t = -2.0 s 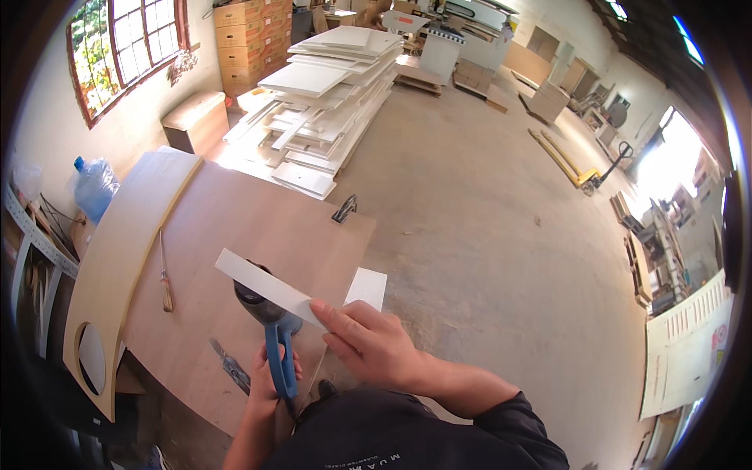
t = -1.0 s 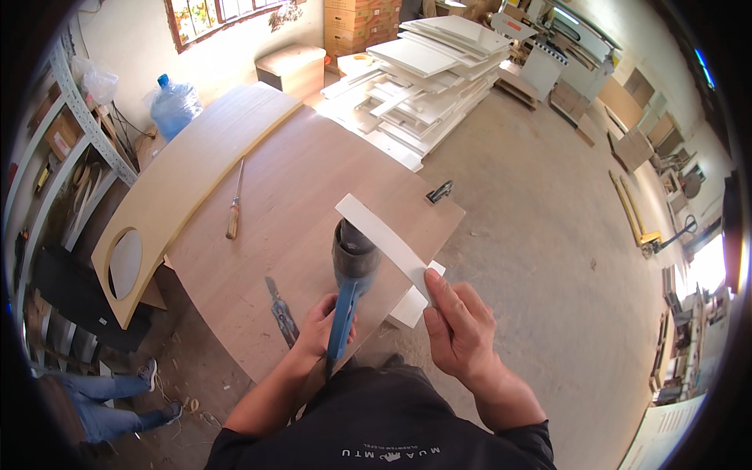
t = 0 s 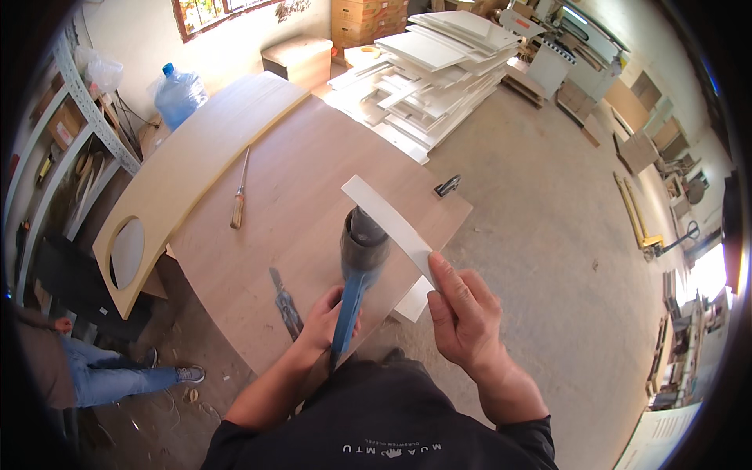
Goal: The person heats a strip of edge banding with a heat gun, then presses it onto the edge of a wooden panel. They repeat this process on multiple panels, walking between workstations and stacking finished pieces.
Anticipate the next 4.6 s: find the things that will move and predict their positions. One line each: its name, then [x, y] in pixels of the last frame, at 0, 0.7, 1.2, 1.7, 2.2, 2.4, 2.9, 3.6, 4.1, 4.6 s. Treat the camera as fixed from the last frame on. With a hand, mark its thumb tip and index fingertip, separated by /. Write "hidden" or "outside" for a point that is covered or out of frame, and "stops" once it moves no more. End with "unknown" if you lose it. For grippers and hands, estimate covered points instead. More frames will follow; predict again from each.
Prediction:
blue and black heat gun: [361, 263] [364, 263] [369, 261] [377, 258] [370, 262] [369, 262] [369, 261] [369, 259] [369, 259] [328, 258]
white edge banding strip: [397, 227] [401, 226] [399, 210] [411, 201] [396, 210] [393, 211] [395, 212] [396, 212] [393, 209] [511, 306]
left hand: [350, 295]/[356, 296] [351, 295]/[358, 295] [356, 289]/[365, 294] [365, 287]/[370, 297] [355, 293]/[364, 298] [355, 293]/[364, 299] [354, 292]/[363, 298] [354, 291]/[363, 298] [354, 294]/[362, 298] [318, 298]/[331, 298]
right hand: [432, 293]/[434, 258] [437, 293]/[436, 257] [435, 276]/[431, 237] [444, 268]/[441, 230] [433, 273]/[427, 235] [430, 273]/[423, 235] [426, 267]/[422, 231] [423, 262]/[419, 227] [422, 252]/[422, 217] [512, 329]/[498, 316]

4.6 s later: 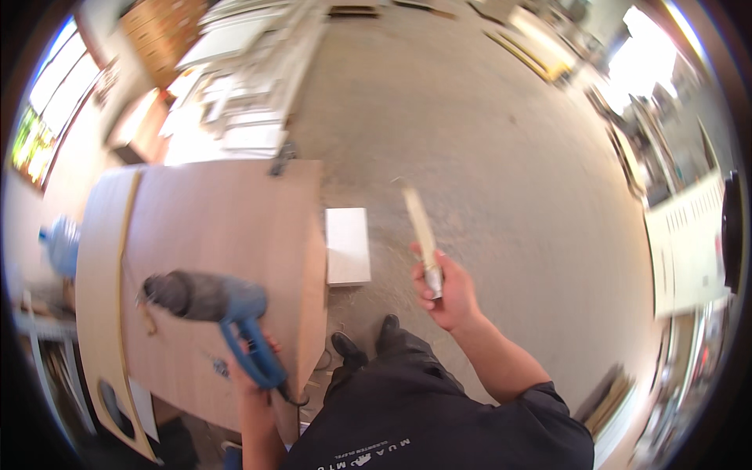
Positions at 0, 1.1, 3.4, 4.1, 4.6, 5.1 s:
white edge banding strip: [422, 230] [555, 350] [631, 393] [640, 393] [637, 410] [628, 432]
right hand: [437, 253]/[415, 247] [551, 348]/[546, 349] [630, 393]/[629, 392] [641, 390]/[640, 390] [638, 408]/[638, 406] [629, 429]/[629, 428]

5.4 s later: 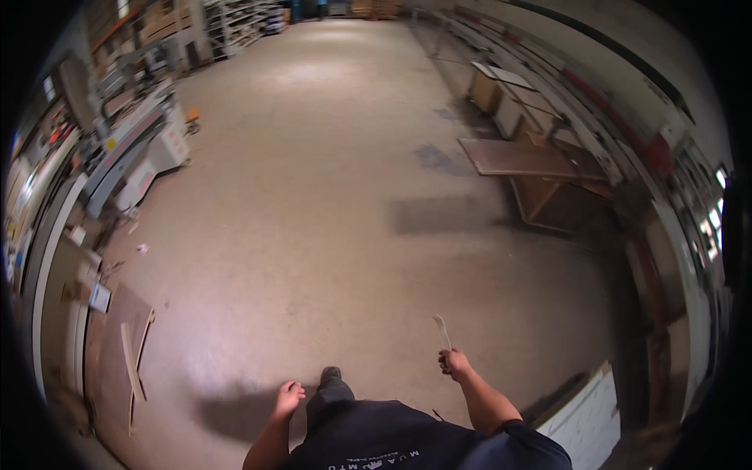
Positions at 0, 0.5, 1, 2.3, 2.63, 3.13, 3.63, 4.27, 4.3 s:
white edge banding strip: [447, 337] [435, 308] [444, 205] [472, 154] [464, 155] [438, 159] stops
left hand: [298, 385]/[301, 387] [352, 254]/[350, 259] [404, 209]/[403, 214] [440, 173]/[434, 177] [459, 183]/[453, 189] [452, 160]/[455, 168] [445, 155]/[453, 162] stops
right hand: [440, 352]/[438, 354] [425, 314]/[420, 315] [443, 211]/[434, 215] [469, 155]/[463, 158] [461, 153]/[460, 157] [430, 154]/[438, 158] stops

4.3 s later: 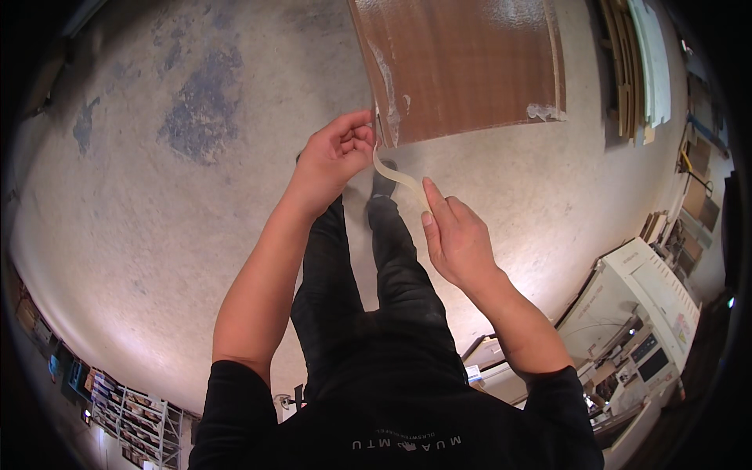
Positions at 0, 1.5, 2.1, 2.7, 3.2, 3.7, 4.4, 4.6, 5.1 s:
white edge banding strip: [405, 181] [399, 180] [404, 178] [409, 175] [403, 172] [399, 169] [383, 174] stops
left hand: [370, 154]/[373, 117] [371, 149]/[372, 120] [379, 153]/[374, 121] [377, 146]/[373, 120] [373, 144]/[372, 121] [374, 144]/[370, 122] [368, 136]/[359, 113] [370, 137]/[361, 116] [364, 141]/[357, 119]
right hand: [429, 217]/[428, 181] [418, 221]/[416, 183] [424, 220]/[425, 180] [429, 216]/[432, 178] [420, 214]/[421, 178] [416, 212]/[417, 178] [398, 214]/[396, 184] stops

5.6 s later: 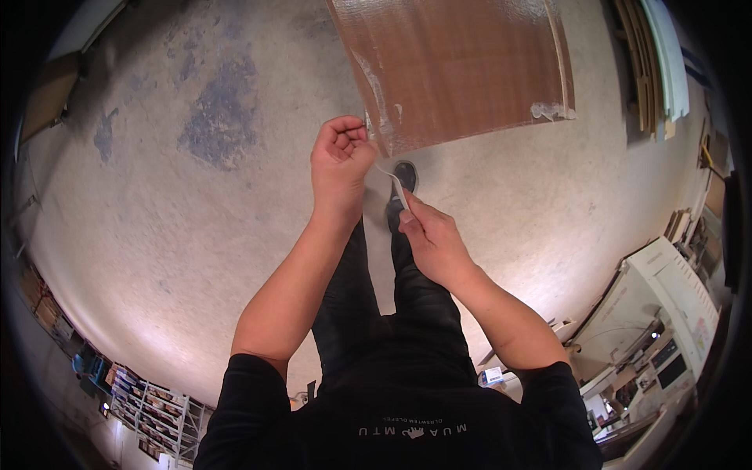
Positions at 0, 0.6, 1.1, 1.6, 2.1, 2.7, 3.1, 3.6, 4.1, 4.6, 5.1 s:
white edge banding strip: [392, 176] [388, 173] [387, 171] [386, 167] [393, 173] [391, 175] [391, 175] [380, 158] [394, 192] [413, 179] [389, 170]
long glossy brown wooden panel: [454, 52] [454, 52] [454, 52] [454, 52] [454, 52] [454, 52] [454, 52] [454, 52] [454, 52] outside outside
left hand: [370, 142]/[361, 120] [366, 132]/[353, 113] [370, 128]/[356, 106] [406, 161]/[364, 123] [373, 143]/[362, 121] [372, 142]/[363, 129] [374, 137]/[361, 121] [390, 158]/[362, 123] [385, 159]/[361, 123] [401, 166]/[376, 128] [398, 159]/[368, 125]
right hand: [405, 217]/[399, 191] [397, 214]/[393, 186] [394, 210]/[390, 181] [399, 211]/[389, 181] [402, 213]/[391, 184] [398, 214]/[388, 191] [395, 213]/[385, 191] [398, 214]/[380, 191] [413, 216]/[408, 189] [573, 76]/[555, 80] [557, 64]/[537, 69]

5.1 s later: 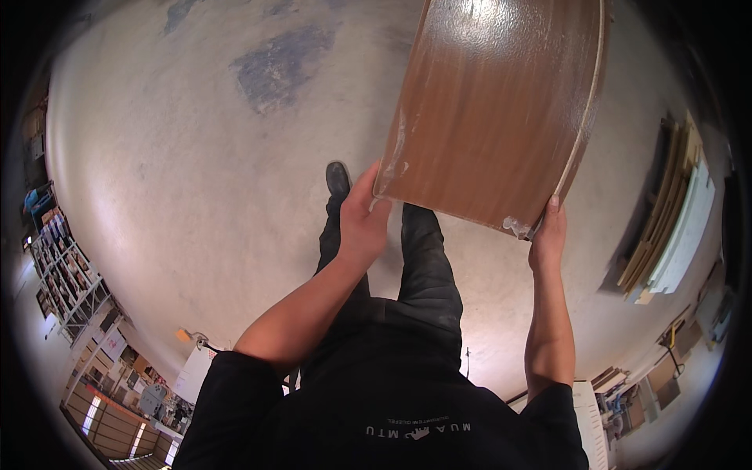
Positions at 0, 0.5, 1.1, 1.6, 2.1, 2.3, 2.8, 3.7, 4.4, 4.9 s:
white edge banding strip: [375, 200] [374, 199] [399, 191] [416, 169] [414, 171] [408, 174] [399, 172] [362, 160] [373, 160] [403, 147]
long glossy brown wooden panel: [503, 82] [507, 84] [519, 46] outside outside outside outside [518, 59] [501, 57] [487, 51]
left hand: [386, 196]/[381, 158] [388, 199]/[379, 158] [402, 201]/[398, 160] [416, 180]/[407, 146] [423, 190]/[413, 171] [413, 197]/[405, 182] [393, 198]/[387, 181] [385, 186]/[384, 156] [396, 195]/[392, 158] [419, 187]/[412, 147]
right hand: [557, 196]/[542, 190] [557, 195]/[542, 187] [562, 186]/[550, 179] [563, 173]/[550, 164] [564, 170]/[550, 165] [561, 167]/[549, 164] [568, 166]/[560, 159] [566, 186]/[549, 183] [575, 195]/[559, 187] [587, 198]/[574, 189]

